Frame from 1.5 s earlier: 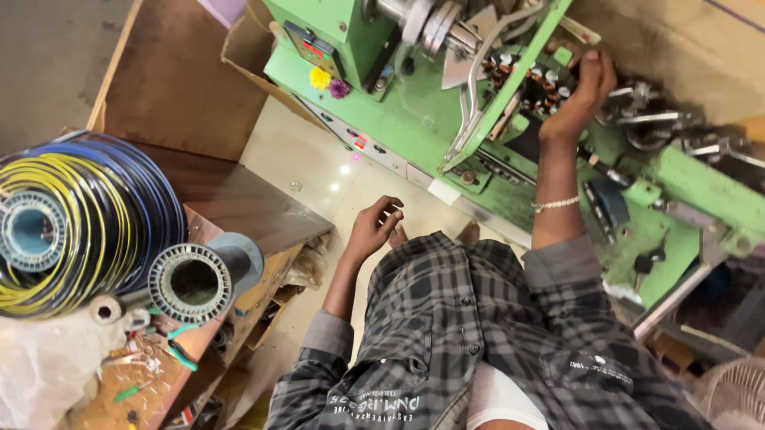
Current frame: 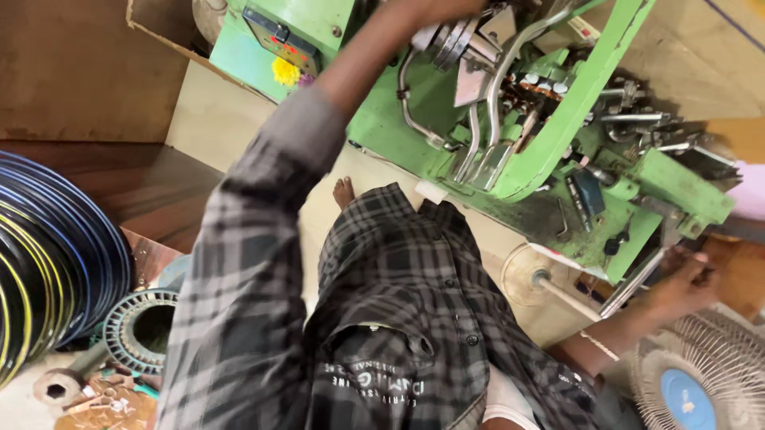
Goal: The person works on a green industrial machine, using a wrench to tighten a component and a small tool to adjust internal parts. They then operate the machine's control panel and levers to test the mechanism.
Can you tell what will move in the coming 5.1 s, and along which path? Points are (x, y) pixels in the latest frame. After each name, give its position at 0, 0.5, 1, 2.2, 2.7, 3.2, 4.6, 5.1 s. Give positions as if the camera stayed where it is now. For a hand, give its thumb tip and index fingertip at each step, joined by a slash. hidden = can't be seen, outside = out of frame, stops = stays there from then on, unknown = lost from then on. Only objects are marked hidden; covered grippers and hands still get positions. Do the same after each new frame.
curved chrome rotating winding arm: (404, 96) (407, 57) hidden (414, 95) stops
straight steel lever handle: (633, 284) (655, 261) (646, 286) (715, 247) (715, 247) (715, 247) (715, 247) (700, 281)
copper-wound stator core: (540, 86) (540, 86) (540, 86) (540, 86) (554, 113) (562, 115) (550, 90) (550, 90)
left hand: (474, 10)/(462, 10) (370, 93)/(368, 92) (495, 113)/(477, 69) (465, 190)/(484, 150) (426, 152)/(431, 124) (505, 117)/(508, 101) (373, 117)/(389, 110) (604, 266)/(607, 254)
right hand: (701, 255)/(693, 255) (694, 239)/(683, 241) (682, 243)/(677, 251) (603, 111)/(613, 84) (551, 114)/(585, 75) (553, 123)/(594, 74) (668, 140)/(702, 107) (699, 305)/(664, 312)

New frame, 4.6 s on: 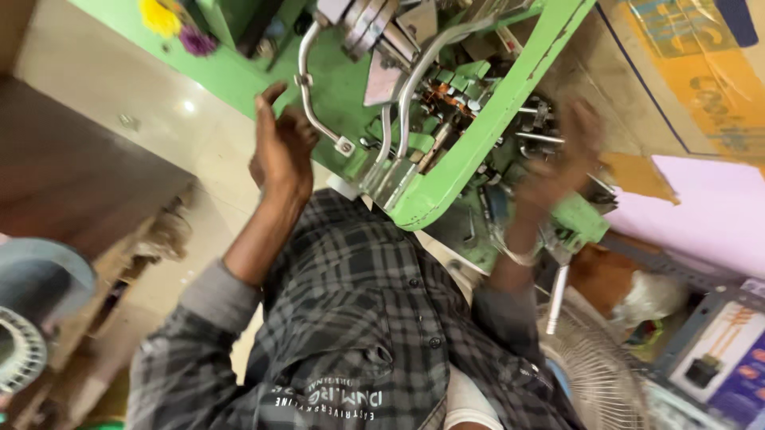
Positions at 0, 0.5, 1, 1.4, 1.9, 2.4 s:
curved chrome rotating winding arm: (304, 81) (304, 81) (304, 81) (332, 58) (342, 25) hidden
straight steel lever handle: (557, 299) (571, 281) (567, 283) (566, 262) stops
copper-wound stator core: (454, 98) (454, 98) (454, 98) (467, 68) (464, 71) (457, 72)
left hand: (264, 102)/(287, 96) (494, 277)/(498, 264) (372, 184)/(380, 193) outside (330, 38)/(329, 23) unknown
right hand: (553, 157)/(581, 129) (569, 298)/(543, 305) (576, 252)/(577, 252) (459, 61)/(474, 37) (453, 76)/(475, 46) (432, 86)/(449, 50)

